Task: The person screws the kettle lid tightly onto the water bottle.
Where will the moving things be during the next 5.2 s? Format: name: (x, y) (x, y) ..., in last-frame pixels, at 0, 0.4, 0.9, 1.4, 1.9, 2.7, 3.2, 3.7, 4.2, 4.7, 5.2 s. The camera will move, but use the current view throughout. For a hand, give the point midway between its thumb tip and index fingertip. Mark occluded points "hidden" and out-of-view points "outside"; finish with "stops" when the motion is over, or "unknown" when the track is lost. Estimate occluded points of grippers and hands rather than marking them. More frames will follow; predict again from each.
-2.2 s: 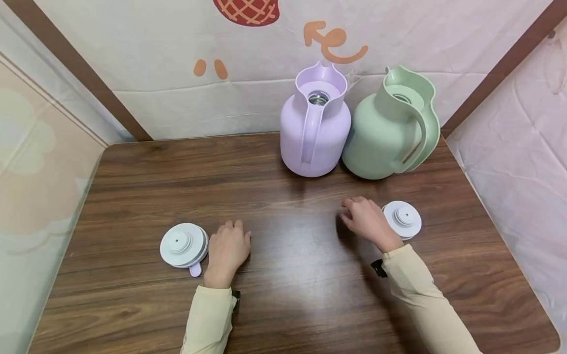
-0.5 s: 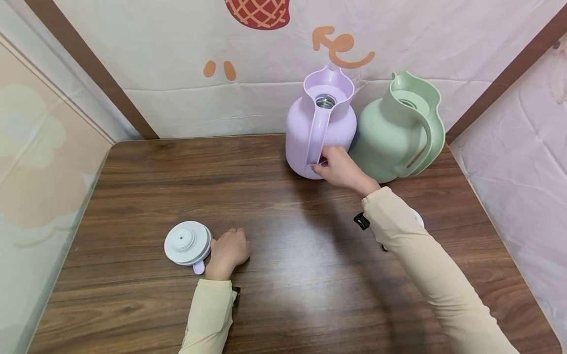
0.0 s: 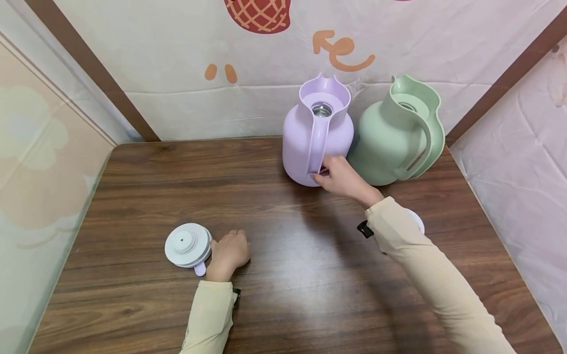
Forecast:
purple thermos jug: (318, 140) (315, 149) (312, 161) (311, 166) stops
purple and white lid with lever: (190, 247) (190, 247) (190, 247) (190, 247) (190, 247) (192, 246) (193, 245) (193, 245) (194, 227) (189, 193) (190, 143)
left hand: (234, 241) (233, 240) (233, 240) (233, 241) (232, 241) (185, 234) (190, 240) (189, 238) (185, 221) (177, 188) (176, 141)
right hand: (302, 173) (301, 186) (299, 201) (297, 210) stops

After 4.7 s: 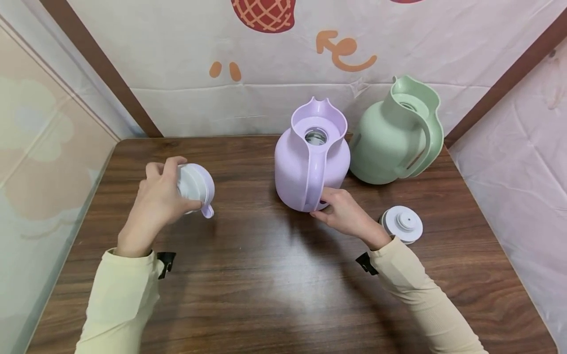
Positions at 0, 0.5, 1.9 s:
purple and white lid with lever: (193, 188) (196, 139) hidden
left hand: (182, 183) (183, 136) unknown

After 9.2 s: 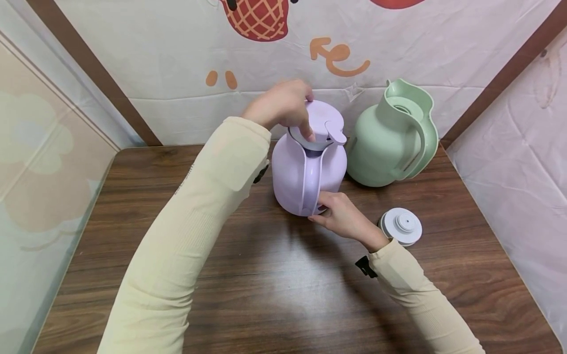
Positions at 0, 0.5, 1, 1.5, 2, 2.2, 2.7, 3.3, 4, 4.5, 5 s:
left hand: (302, 119) (298, 128) (298, 122) (294, 124) (289, 106) (289, 104) (293, 111) (300, 126) (305, 122) (299, 121) (309, 120)

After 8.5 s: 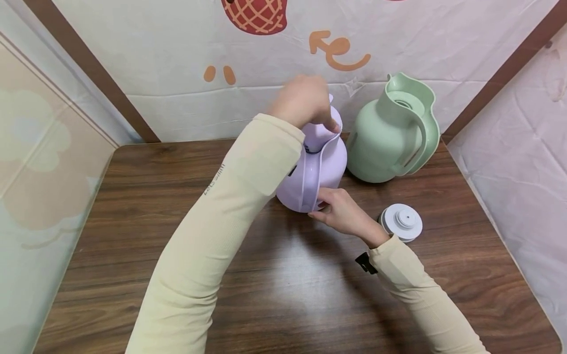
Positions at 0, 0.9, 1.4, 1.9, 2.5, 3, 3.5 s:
left hand: (317, 120) (309, 125) (315, 118) (304, 125) (311, 125) (302, 125) (307, 127)

